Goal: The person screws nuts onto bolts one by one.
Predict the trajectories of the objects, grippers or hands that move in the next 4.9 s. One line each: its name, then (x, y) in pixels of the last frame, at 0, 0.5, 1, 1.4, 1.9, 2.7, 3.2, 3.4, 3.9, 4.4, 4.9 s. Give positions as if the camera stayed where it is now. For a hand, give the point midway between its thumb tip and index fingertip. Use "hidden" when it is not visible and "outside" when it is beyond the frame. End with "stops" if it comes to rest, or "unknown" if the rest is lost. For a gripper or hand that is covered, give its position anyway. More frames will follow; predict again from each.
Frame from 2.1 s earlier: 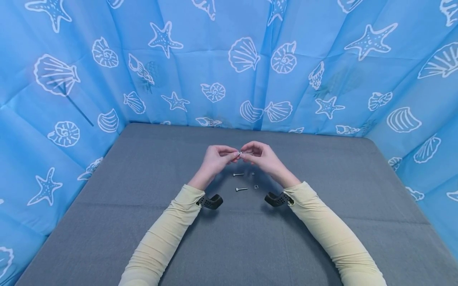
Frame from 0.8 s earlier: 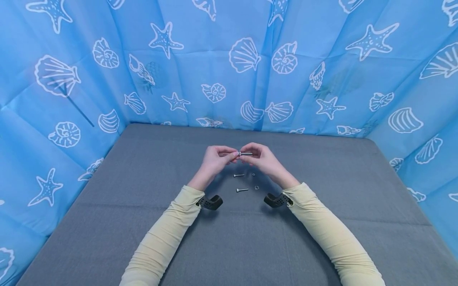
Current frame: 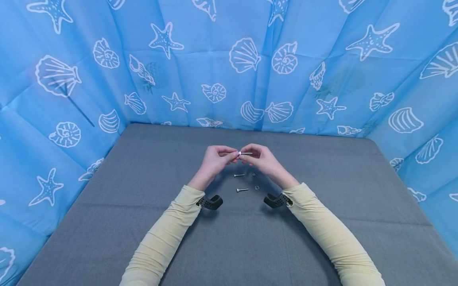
left hand: (243, 153) (243, 153) (242, 153) (241, 152) (240, 154) (240, 157) (236, 156) (235, 159) (238, 170) (239, 175) (239, 176)
right hand: (244, 154) (245, 155) (245, 154) (250, 153) (251, 156) (250, 157) (258, 156) (263, 157) (261, 167) (258, 173) (258, 175)

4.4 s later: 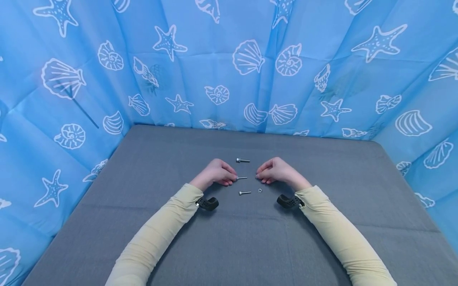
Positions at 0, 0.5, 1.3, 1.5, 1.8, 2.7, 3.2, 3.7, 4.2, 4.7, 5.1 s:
thin silver bolt: (242, 178) (242, 178) (242, 178) (242, 177) (241, 177) (245, 162) (247, 154) stops
small silver hex nut: (257, 176) (257, 177) (256, 177) (255, 177) (254, 178) (260, 156) (255, 152) (254, 151) stops
left hand: (242, 178) (242, 179) (243, 179) (243, 179) (243, 179) (245, 161) (245, 154) stops
right hand: (261, 176) (261, 178) (261, 177) (260, 178) (260, 177) (264, 157) (259, 153) stops

